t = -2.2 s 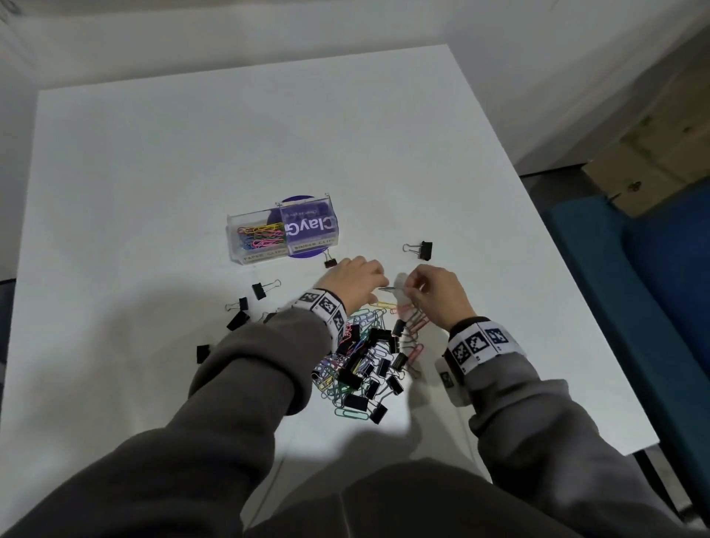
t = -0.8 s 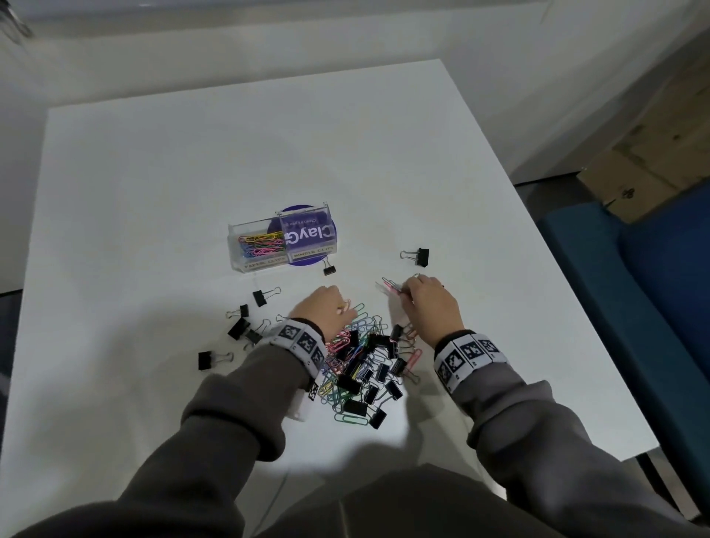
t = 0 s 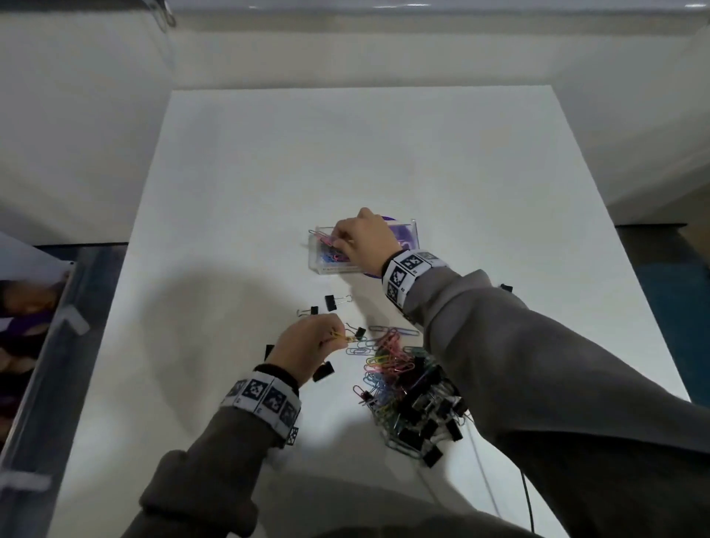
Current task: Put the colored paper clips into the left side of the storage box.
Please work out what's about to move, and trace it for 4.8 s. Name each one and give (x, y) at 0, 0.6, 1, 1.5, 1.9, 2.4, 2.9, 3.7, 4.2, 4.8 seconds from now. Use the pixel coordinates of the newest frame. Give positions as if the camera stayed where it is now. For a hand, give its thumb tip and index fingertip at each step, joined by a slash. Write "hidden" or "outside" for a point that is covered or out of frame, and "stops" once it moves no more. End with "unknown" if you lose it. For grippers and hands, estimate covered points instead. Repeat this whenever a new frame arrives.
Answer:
yellow paper clips: (343, 335) (342, 248) hidden hidden hidden hidden hidden hidden hidden hidden
red paper clips: (476, 400) (476, 400) (476, 400) (476, 400) (478, 400) (482, 419) (482, 417) (335, 235) (339, 239) hidden
left hand: (345, 340)/(342, 340) (345, 255)/(341, 248) (364, 304)/(367, 309) (434, 402)/(427, 376) (451, 376)/(429, 351) (380, 337)/(375, 331) (418, 348)/(420, 342) (331, 320)/(330, 313) (325, 243)/(318, 235) (363, 334)/(364, 319)
right hand: (335, 238)/(337, 240) (386, 249)/(374, 243) (492, 313)/(476, 308) (492, 380)/(485, 374) (501, 395)/(495, 394) (497, 415)/(488, 413) (503, 424)/(489, 422) (339, 241)/(341, 240) (349, 236)/(342, 230) (418, 330)/(401, 328)

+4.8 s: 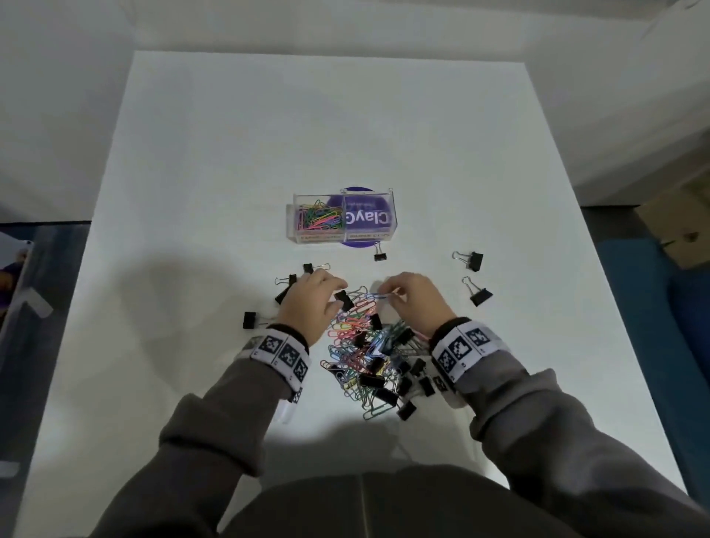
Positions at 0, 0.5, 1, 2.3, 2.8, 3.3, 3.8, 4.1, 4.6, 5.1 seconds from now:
black binder clip: (344, 300) (310, 277) (314, 286) stops
blue paper clips: (379, 296) (382, 303) (357, 301) (313, 214) hidden hidden hidden hidden hidden hidden
pink paper clip: hidden hidden hidden hidden (334, 322) (302, 237) (309, 212) hidden hidden hidden
green paper clip: hidden hidden hidden hidden hidden hidden (357, 330) (358, 276) (319, 208) hidden
pink-red paper clips: hidden hidden hidden hidden hidden (328, 335) (328, 335) (328, 335) (336, 347) (325, 345)
left hand: (342, 299)/(344, 285) (320, 282)/(309, 265) (339, 317)/(342, 299) (327, 317)/(338, 304) (329, 319)/(335, 316) (311, 243)/(309, 243) (307, 209)/(301, 207) (316, 284)/(325, 287) (328, 362)/(333, 352) (314, 340)/(316, 342)
right hand: (395, 295)/(379, 293) (395, 301)/(389, 302) (372, 304)/(351, 297) (328, 215)/(316, 213) (367, 313)/(368, 313) (374, 329)/(365, 324) (377, 333)/(371, 331) (359, 279)/(364, 279) (332, 200)/(319, 199) (366, 324)/(357, 325)

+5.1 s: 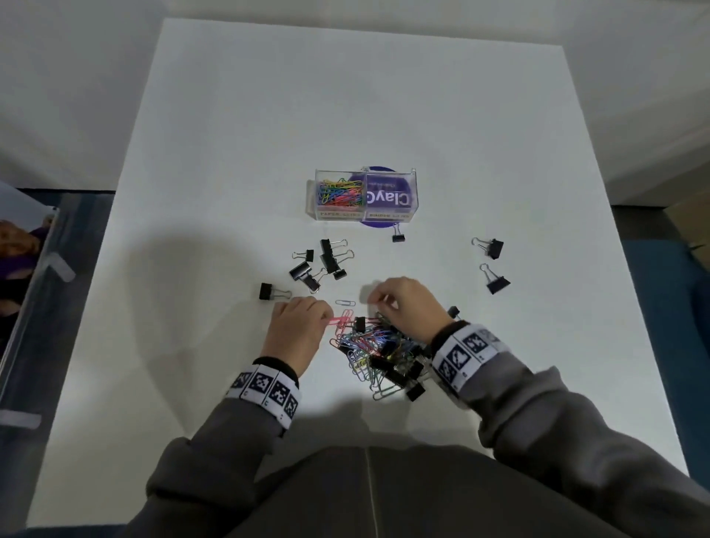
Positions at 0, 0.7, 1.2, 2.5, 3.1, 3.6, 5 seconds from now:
small black binder clip: (359, 324) (425, 288) (430, 296) stops
pink-red paper clips: (338, 322) (334, 311) (338, 291) (335, 285) (343, 304) (336, 219) hidden
red paper clip: hidden (364, 310) (359, 309) (332, 189) hidden hidden hidden
small black binder clip: hidden (340, 354) (340, 354) (340, 354) (340, 354) (340, 354) (300, 339)
left hand: (328, 315)/(329, 318) (333, 312)/(331, 312) (345, 324)/(342, 293) (331, 288)/(338, 286) (344, 304)/(342, 301) (340, 217)/(338, 214) (316, 360)/(309, 336)
right hand: (380, 303)/(371, 304) (426, 295)/(427, 281) (365, 321)/(359, 300) (338, 188)/(335, 188) (373, 313)/(369, 317) (364, 335)/(362, 322) (374, 332)/(372, 328)

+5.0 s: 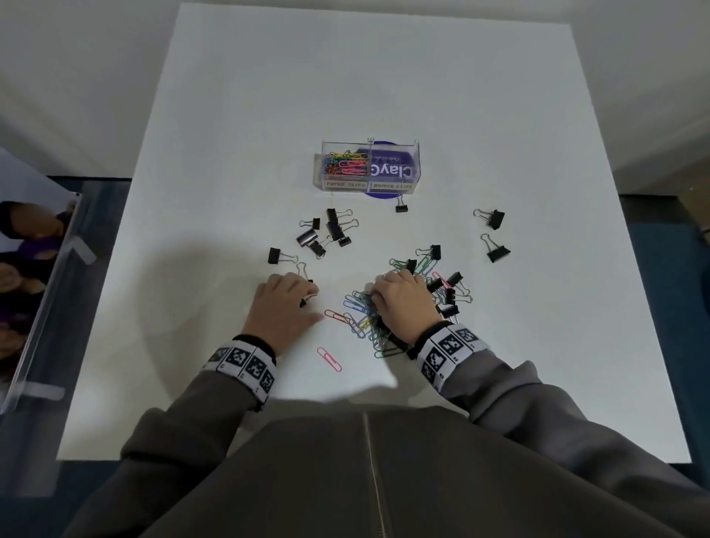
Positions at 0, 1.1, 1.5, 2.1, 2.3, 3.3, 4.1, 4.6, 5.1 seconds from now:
large pink paper clip: (330, 358) (345, 310) (348, 303) (355, 196) (357, 159) hidden hidden hidden hidden
bunch of blue paper clips: (357, 302) (363, 273) (348, 144) (337, 167) hidden hidden hidden hidden hidden
large black binder clip: hidden hidden hidden hidden hidden (386, 319) (315, 299) stops
green and orange paper clips: hidden hidden hidden hidden hidden hidden hidden (382, 320) (389, 284)
left hand: (320, 319)/(313, 296) (338, 329)/(337, 316) (330, 308)/(327, 318) (339, 226)/(341, 225) (350, 159)/(352, 158) (391, 325)/(389, 313) (370, 358)/(359, 316) (356, 332)/(355, 322) (331, 317)/(331, 328)
right hand: (376, 293)/(374, 290) (378, 272)/(371, 270) (359, 153)/(358, 154) (363, 159)/(350, 162) (386, 167)/(369, 165) (394, 340)/(405, 334) (379, 366)/(389, 316) (404, 342)/(398, 335) (393, 275)/(388, 274)

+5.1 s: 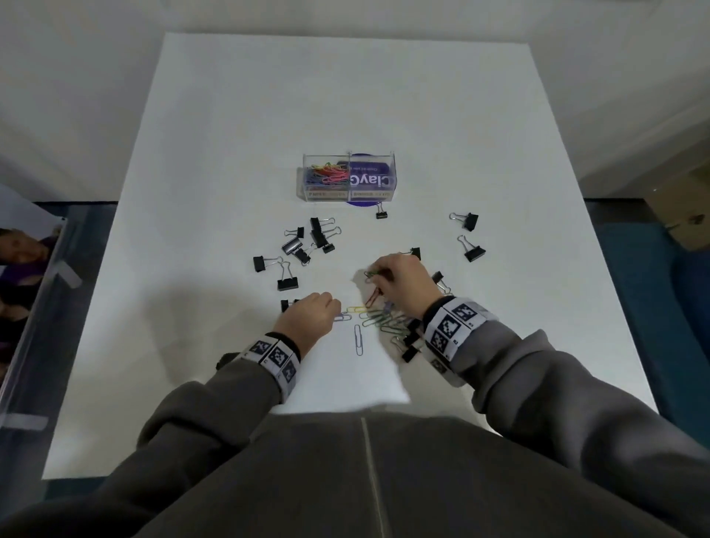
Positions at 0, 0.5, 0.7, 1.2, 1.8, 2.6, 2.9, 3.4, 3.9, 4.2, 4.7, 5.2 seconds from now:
pale blue paper clips: (342, 317) (330, 289) (313, 262) (320, 165) hidden hidden hidden hidden hidden hidden hidden hidden
green and orange paper clips: (372, 284) (318, 141) (311, 151) hidden hidden hidden hidden hidden hidden hidden hidden hidden
green and yellow paper clips: (375, 316) (375, 316) (375, 316) (375, 316) (375, 316) (371, 316) (369, 315) (364, 272) (332, 165) (330, 167) hidden hidden
large pale blue paper clip: (358, 339) (358, 339) (358, 339) (358, 339) (358, 339) (350, 319) (356, 315) (343, 273) (317, 168) (320, 166) hidden hidden
left hand: (318, 319)/(318, 330) (320, 292)/(323, 290) (303, 265)/(306, 265) (314, 160)/(318, 160) (356, 292)/(356, 276) (358, 331)/(355, 302) (354, 315)/(349, 308) (333, 270)/(335, 273) (316, 163)/(314, 165) (316, 164)/(318, 165) (372, 288)/(377, 281) (372, 311)/(374, 313)
right hand: (375, 275)/(370, 274) (317, 138)/(316, 141) (315, 148)/(312, 152) (351, 159)/(337, 165) (396, 269)/(385, 269) (382, 351)/(379, 316) (378, 317)/(379, 324) (372, 273)/(372, 272) (341, 167)/(339, 166) (343, 159)/(337, 161) (418, 269)/(408, 268) (429, 314)/(425, 307)

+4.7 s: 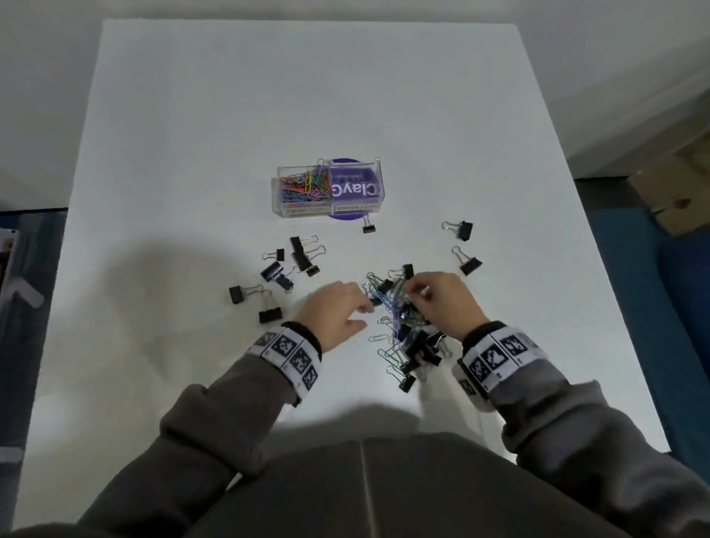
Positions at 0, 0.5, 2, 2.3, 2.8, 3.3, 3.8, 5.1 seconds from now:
green and silver paper clips: hidden (400, 290) (365, 297) (368, 299) (306, 191) hidden hidden hidden
blue paper clips: (388, 302) (388, 302) (384, 308) (383, 310) (383, 304) (390, 298) (383, 235) (299, 174)
left hand: (366, 320)/(370, 310) (366, 341)/(368, 342) (360, 302)/(350, 298) (368, 298)/(365, 296) (310, 206)/(306, 205) (312, 152)/(318, 153) (298, 150)/(303, 148) (288, 184)/(284, 184)
right hand: (414, 294)/(403, 293) (428, 342)/(423, 332) (392, 311)/(390, 305) (390, 312)/(390, 304) (400, 308)/(388, 296) (393, 303)/(392, 301) (386, 243)/(386, 240) (304, 169)/(299, 167)

